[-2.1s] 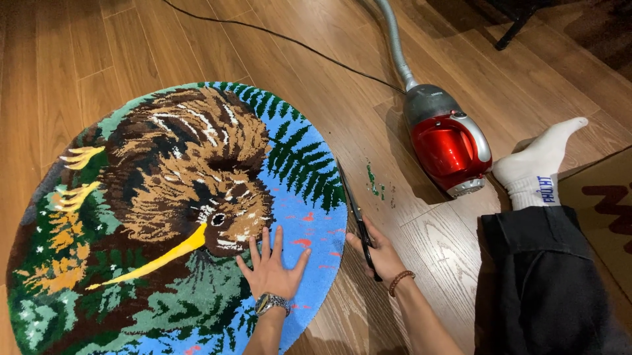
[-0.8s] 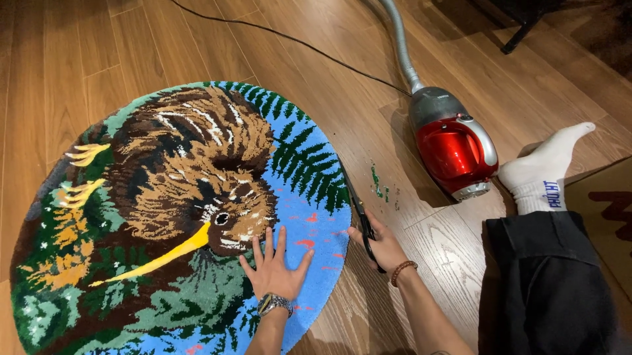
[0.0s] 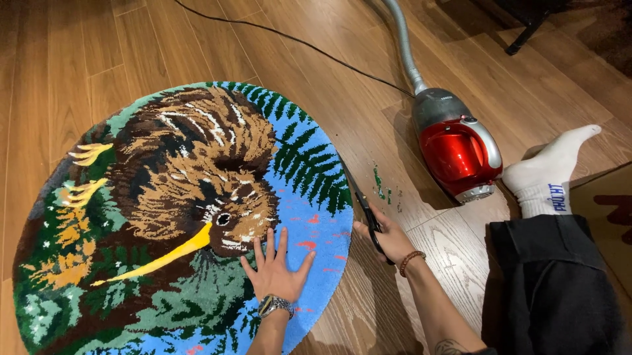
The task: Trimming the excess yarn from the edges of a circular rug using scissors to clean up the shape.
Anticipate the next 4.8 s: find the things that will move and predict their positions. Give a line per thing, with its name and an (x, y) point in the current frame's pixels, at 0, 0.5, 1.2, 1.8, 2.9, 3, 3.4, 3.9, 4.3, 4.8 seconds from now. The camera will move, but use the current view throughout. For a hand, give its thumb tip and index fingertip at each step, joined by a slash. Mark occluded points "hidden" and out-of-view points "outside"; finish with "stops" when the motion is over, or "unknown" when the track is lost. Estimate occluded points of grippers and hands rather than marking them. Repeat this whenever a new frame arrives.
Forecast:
black-handled scissors: (365, 207) (364, 206) (363, 203) (365, 199) (366, 198) (366, 198) (365, 193) (363, 189) stops
right hand: (355, 224)/(367, 204) (354, 221)/(365, 201) (352, 217)/(363, 198) (360, 210)/(366, 196) (363, 211)/(365, 195) (364, 209)/(362, 195) (361, 206)/(363, 191) (354, 204)/(362, 185) stops

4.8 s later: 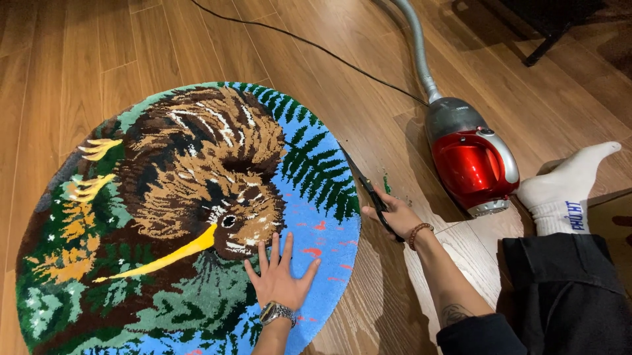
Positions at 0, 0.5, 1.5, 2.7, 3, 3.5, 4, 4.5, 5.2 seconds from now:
black-handled scissors: (372, 192) (371, 191) (369, 186) (362, 178) stops
right hand: (363, 210)/(371, 187) (363, 204)/(370, 188) (364, 197)/(368, 184) (353, 206)/(369, 177) (357, 206)/(369, 177) (351, 204)/(367, 177) (354, 202)/(371, 174) (356, 205)/(367, 175) (354, 203)/(366, 176)

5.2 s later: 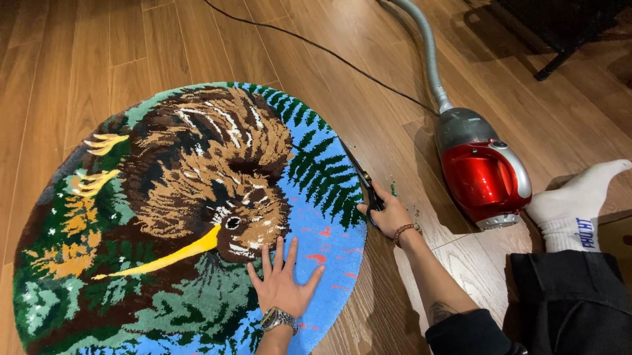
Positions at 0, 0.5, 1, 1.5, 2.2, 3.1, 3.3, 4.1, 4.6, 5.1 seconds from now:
black-handled scissors: (368, 182) (381, 188) (402, 248) (393, 297) (385, 311) (367, 300) (365, 299) (367, 298) (364, 296) (365, 292)
left hand: (324, 269)/(294, 239) (323, 269)/(294, 238) (320, 264)/(292, 235) (321, 288)/(312, 254) (331, 260)/(320, 235) stops
right hand: (360, 209)/(372, 183) (378, 199)/(381, 186) (406, 265)/(399, 247) (385, 331)/(396, 296) (389, 335)/(385, 312) (350, 322)/(374, 297) (348, 319)/(372, 295) (351, 315)/(372, 296) (349, 314)/(368, 293) (350, 308)/(370, 290)

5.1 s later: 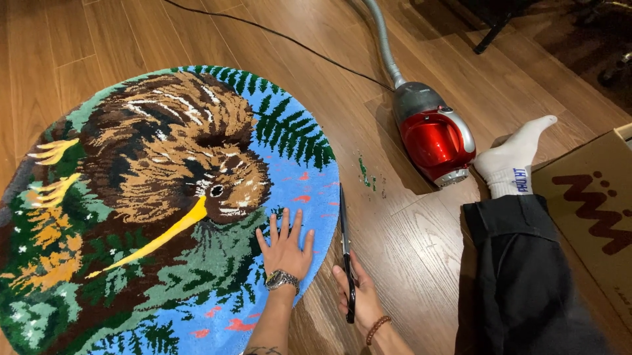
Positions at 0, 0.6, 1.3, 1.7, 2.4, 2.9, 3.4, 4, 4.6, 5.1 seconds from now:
black-handled scissors: (347, 253) (349, 247) (349, 242) (350, 237) (351, 233) (354, 234) (353, 232) (353, 228) (358, 224) (368, 228)
right hand: (335, 268)/(351, 253) (338, 259)/(351, 244) (338, 254)/(350, 238) (342, 249)/(352, 234) (344, 244)/(353, 229) (348, 243)/(355, 230) (348, 241)/(356, 227) (346, 238)/(353, 223) (354, 232)/(356, 221) (363, 240)/(368, 225)

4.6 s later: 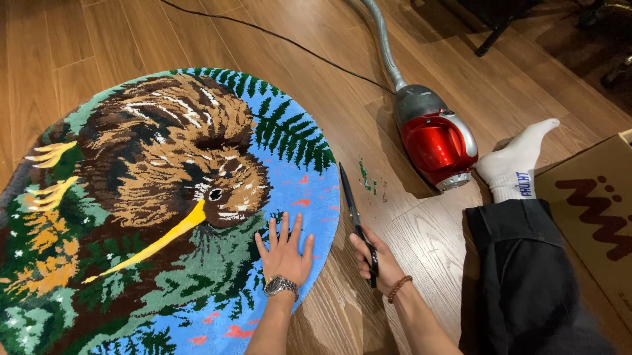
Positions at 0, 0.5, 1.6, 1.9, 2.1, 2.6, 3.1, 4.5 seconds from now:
black-handled scissors: (358, 227) (368, 232) (342, 249) (342, 248) (343, 248) (342, 241) (344, 240) (347, 235)
right hand: (354, 236)/(356, 223) (364, 243)/(368, 228) (324, 272)/(353, 251) (322, 273)/(351, 251) (324, 270)/(353, 251) (324, 264)/(351, 244) (326, 263)/(352, 244) (334, 247)/(352, 232)

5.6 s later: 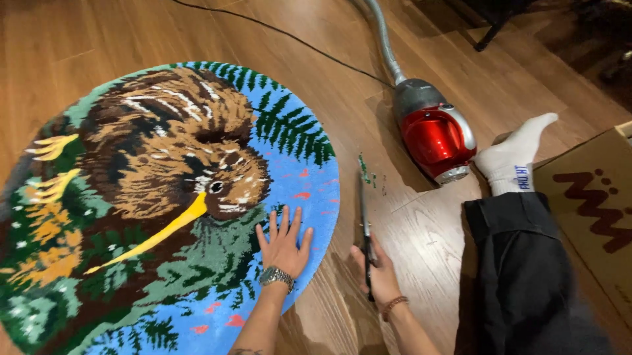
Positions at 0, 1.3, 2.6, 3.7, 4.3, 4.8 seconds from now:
black-handled scissors: (366, 237) (366, 260) (363, 245) (358, 245) (354, 240) (354, 236)
round tufted kiwi bird rug: (169, 204) (175, 211) (171, 221) stops
left hand: (311, 230)/(297, 209) (300, 251)/(264, 228) (295, 252)/(265, 232) stops
right hand: (352, 249)/(370, 231) (361, 283)/(369, 260) (363, 257)/(365, 245) (357, 253)/(355, 240) (351, 251)/(352, 236) (346, 248)/(354, 230)

